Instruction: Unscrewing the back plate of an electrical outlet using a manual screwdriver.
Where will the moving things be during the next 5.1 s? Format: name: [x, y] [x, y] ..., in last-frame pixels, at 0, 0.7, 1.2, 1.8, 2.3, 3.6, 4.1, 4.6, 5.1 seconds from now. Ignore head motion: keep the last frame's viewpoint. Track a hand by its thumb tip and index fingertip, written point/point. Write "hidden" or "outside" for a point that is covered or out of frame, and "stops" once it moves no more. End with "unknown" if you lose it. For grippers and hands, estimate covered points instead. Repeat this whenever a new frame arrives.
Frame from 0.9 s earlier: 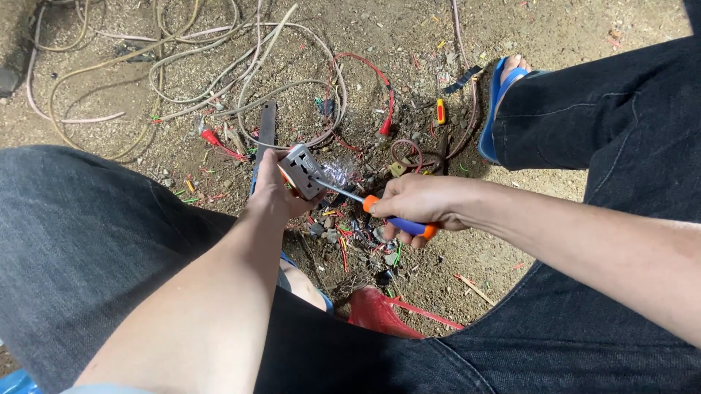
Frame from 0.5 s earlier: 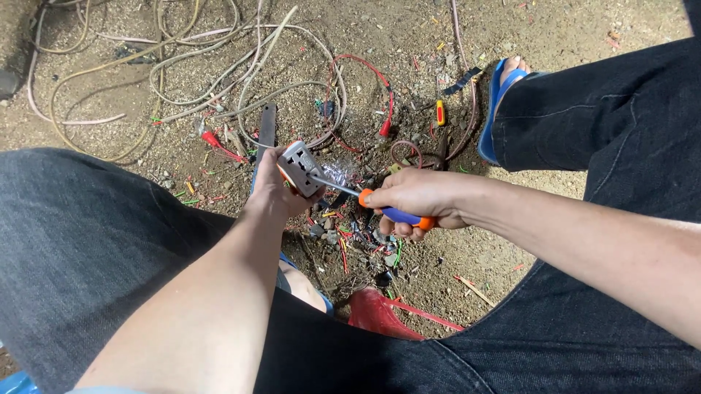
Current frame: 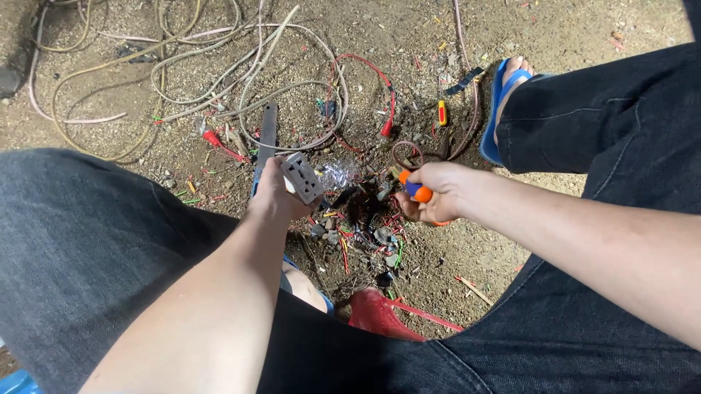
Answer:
white and orange electrical outlet: [302, 177] [313, 178] [381, 174] [381, 171] [376, 182] [391, 174] [392, 156] [379, 128] [378, 127]
orange and blue screwdriver: [409, 181] [381, 160] [376, 144] [376, 144] [376, 144] hidden hidden hidden hidden
left hand: [282, 159]/[291, 169] [294, 153]/[302, 166] [357, 154]/[366, 168] [352, 141]/[376, 164] [343, 154]/[376, 172] [369, 149]/[383, 174] [397, 154]/[387, 162] [340, 107]/[375, 119] [374, 100]/[379, 117]
right hand: [415, 177]/[416, 188] [400, 177]/[405, 185] [379, 201]/[394, 169] [380, 200]/[392, 175] [385, 209]/[392, 195] [409, 208]/[405, 182] [420, 187]/[409, 157] [400, 135]/[399, 111] [400, 131]/[405, 119]

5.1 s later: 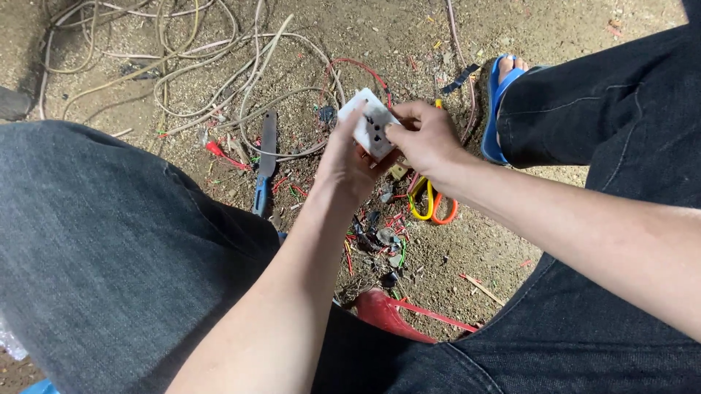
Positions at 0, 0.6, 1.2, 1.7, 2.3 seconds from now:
white and orange electrical outlet: [370, 124] [370, 120] [374, 126] [373, 145] [376, 147]
left hand: [363, 97]/[371, 113] [351, 111]/[368, 123] [378, 134]/[370, 137] [375, 143]/[361, 153] [381, 140]/[366, 154]
right hand: [393, 127]/[397, 114] [385, 120]/[392, 123] [390, 125]/[396, 136] [385, 144]/[391, 155] [387, 147]/[396, 159]

